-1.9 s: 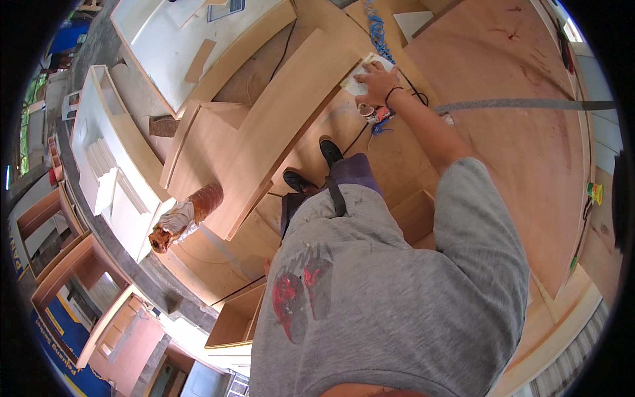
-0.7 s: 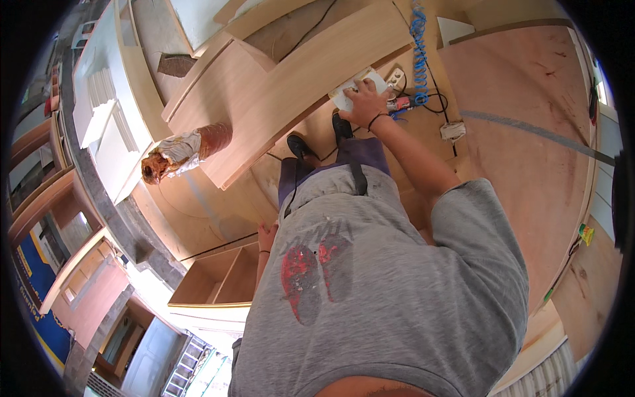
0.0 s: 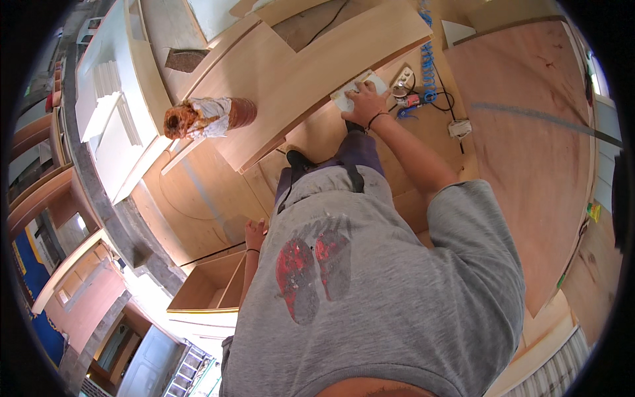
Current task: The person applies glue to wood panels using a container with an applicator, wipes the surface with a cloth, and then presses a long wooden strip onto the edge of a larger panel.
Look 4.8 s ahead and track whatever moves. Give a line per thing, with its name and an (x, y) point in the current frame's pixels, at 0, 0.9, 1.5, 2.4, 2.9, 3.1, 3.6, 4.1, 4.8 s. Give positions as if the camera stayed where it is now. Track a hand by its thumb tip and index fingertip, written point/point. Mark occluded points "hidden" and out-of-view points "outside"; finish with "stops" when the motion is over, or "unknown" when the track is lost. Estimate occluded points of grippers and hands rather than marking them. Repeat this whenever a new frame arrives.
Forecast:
white plastic glue spreader: (355, 91) (317, 124) (290, 139) (300, 138) (300, 138) (294, 141) (282, 149) (268, 159) (265, 169)
left hand: (262, 220)/(254, 219) (247, 232)/(239, 228) (236, 232)/(228, 229) (248, 224)/(238, 223) (240, 227)/(234, 226) (227, 232)/(221, 231) (211, 228)/(208, 224) stops
right hand: (346, 116)/(351, 97) (305, 148)/(309, 125) (283, 163)/(286, 142) (290, 162)/(296, 144) (286, 163)/(289, 142) (283, 167)/(286, 146) (269, 173)/(277, 155) (257, 184)/(261, 165) (253, 192)/(257, 174)

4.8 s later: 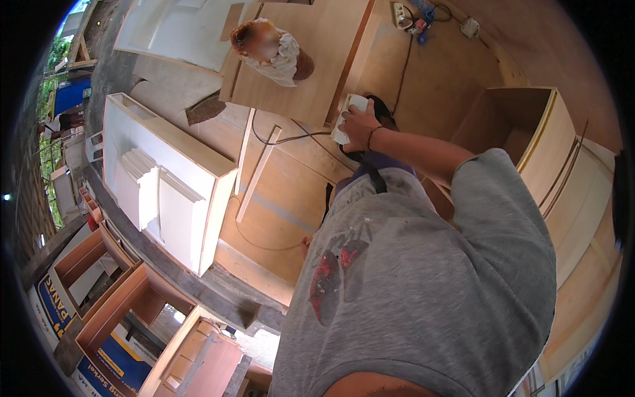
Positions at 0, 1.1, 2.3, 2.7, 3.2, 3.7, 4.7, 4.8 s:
white plastic glue spreader: (349, 118) (365, 108) (445, 68) (426, 64) (399, 84) (394, 84) (385, 69) (380, 59)
brown glue bottle wrapped in white rag: (273, 54) (273, 54) (268, 62) (337, 93) (328, 122) stops
left hand: (314, 237)/(308, 237) (317, 220)/(313, 221) (270, 62)/(227, 61) (328, 122)/(300, 68) (319, 146)/(298, 100) (322, 146)/(294, 103) (327, 144)/(292, 102) (330, 144)/(292, 102)
right hand: (349, 147)/(344, 129) (375, 112)/(366, 110) (460, 78)/(446, 64) (442, 69)/(422, 58) (417, 92)/(391, 76) (414, 90)/(382, 73) (408, 78)/(377, 55) (407, 73)/(376, 48)

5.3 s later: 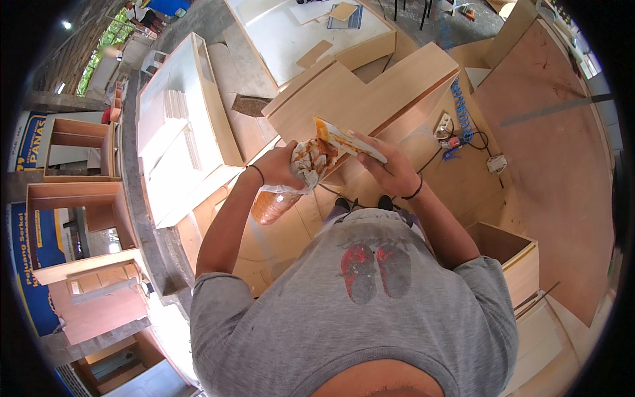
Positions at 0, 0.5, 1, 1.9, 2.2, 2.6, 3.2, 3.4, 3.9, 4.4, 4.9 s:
white plastic glue spreader: (347, 141) (377, 168) (331, 188) (320, 186) (335, 181) (346, 173) (364, 160) (363, 157) (379, 146) (392, 133) (400, 123)
brown glue bottle wrapped in white rag: (293, 179) (275, 129) (282, 118) (284, 116) (282, 118) (283, 118) (285, 117) (278, 121) (274, 128) stops
left hand: (302, 188)/(298, 150) (282, 137)/(267, 112) (294, 124)/(273, 102) (293, 124)/(274, 101) (295, 125)/(272, 101) (295, 125)/(270, 100) (292, 124)/(272, 101) (286, 129)/(267, 109) (283, 133)/(260, 117) (277, 135)/(256, 124) (281, 133)/(257, 123)
right hand: (364, 159)/(350, 133) (382, 176)/(383, 165) (331, 192)/(329, 189) (318, 189)/(318, 186) (335, 185)/(333, 181) (346, 176)/(345, 174) (363, 160)/(363, 159) (366, 159)/(366, 157) (381, 147)/(379, 146) (395, 135)/(391, 132) (402, 123)/(397, 122)

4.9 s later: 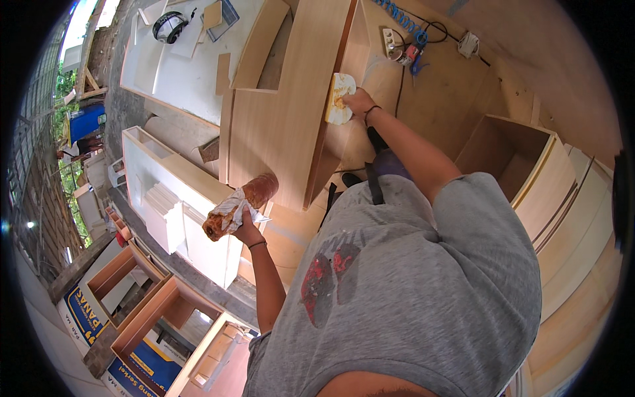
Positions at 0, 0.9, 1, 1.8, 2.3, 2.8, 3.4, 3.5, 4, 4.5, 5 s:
white plastic glue spreader: (339, 98) (345, 71) (343, 71) (352, 44) (355, 28) (357, 19) (359, 5) (361, 4) (364, 0) (418, 52) (274, 118)
left hand: (245, 206)/(223, 209) (245, 208)/(225, 216) (245, 210)/(226, 218) (245, 210)/(227, 217) (246, 211)/(229, 219) (247, 211)/(226, 221) (248, 216)/(228, 223) (247, 216)/(229, 223) (246, 215)/(229, 222) (247, 210)/(230, 218) (260, 199)/(235, 206)
right hand: (340, 99)/(336, 98) (347, 72)/(342, 69) (343, 70)/(339, 68) (355, 43)/(350, 41) (356, 25)/(355, 25) (358, 16)/(355, 16) (361, 3)/(363, 6) (363, 2)/(366, 6) (367, 0)/(368, 1) (425, 57)/(424, 52) (301, 109)/(283, 84)

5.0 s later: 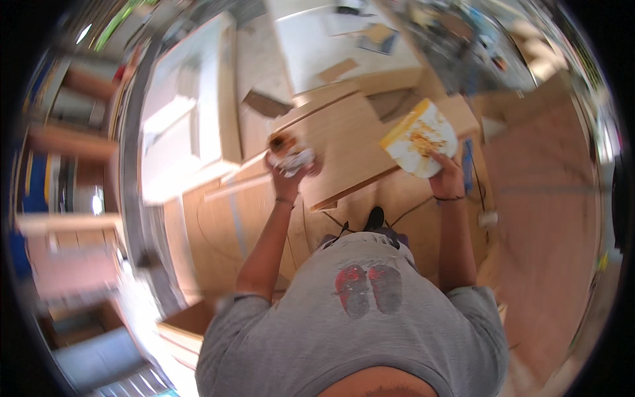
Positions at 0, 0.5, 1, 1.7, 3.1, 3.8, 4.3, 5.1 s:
white plastic glue spreader: (420, 139) (278, 141) (297, 133) (288, 162) stops
brown glue bottle wrapped in white rag: (292, 156) (306, 158) stops
long thin wood veneer edging strip: (507, 339) (507, 339) (507, 339) (507, 339) (507, 339) (341, 376) (374, 382) (379, 393)
left hand: (308, 168)/(277, 152) (293, 274)/(281, 274) (312, 285)/(307, 290) (319, 336)/(320, 338) (344, 376)/(347, 379) (357, 382)/(357, 383) (350, 396)/(354, 395) outside
right hand: (436, 152)/(435, 131) (321, 144)/(284, 136) (321, 146)/(297, 126) (310, 238)/(301, 240) (257, 334)/(257, 335) (258, 322)/(255, 319) (260, 327)/(259, 325) (269, 362)/(272, 364)

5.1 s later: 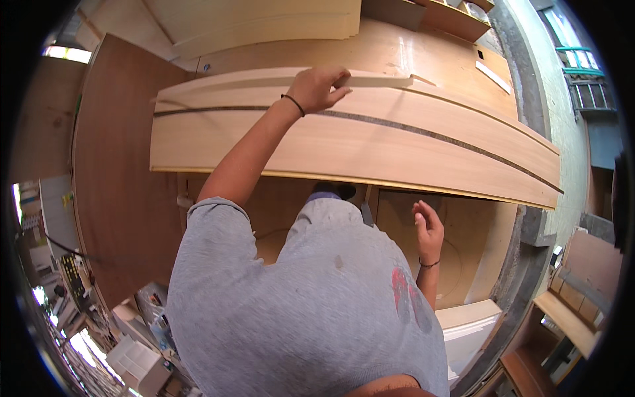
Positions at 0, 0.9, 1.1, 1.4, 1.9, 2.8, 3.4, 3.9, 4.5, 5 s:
long thin wood veneer edging strip: (288, 82) (365, 175) (348, 176) (343, 177) (404, 205) (523, 287) (456, 306) (422, 297) (361, 262) (294, 265)
left hand: (349, 91)/(344, 78) (368, 182)/(369, 166) (345, 182)/(344, 170) (313, 181)/(311, 165) (351, 223)/(348, 209) (456, 251)/(456, 251) (200, 164)/(243, 141) (202, 150)/(217, 139) (141, 229)/(142, 223) (141, 226)/(141, 216)
right hand: (418, 215)/(420, 203) (490, 112)/(475, 98) (518, 106)/(506, 90) (551, 127)/(546, 106) (580, 146)/(574, 128) unknown

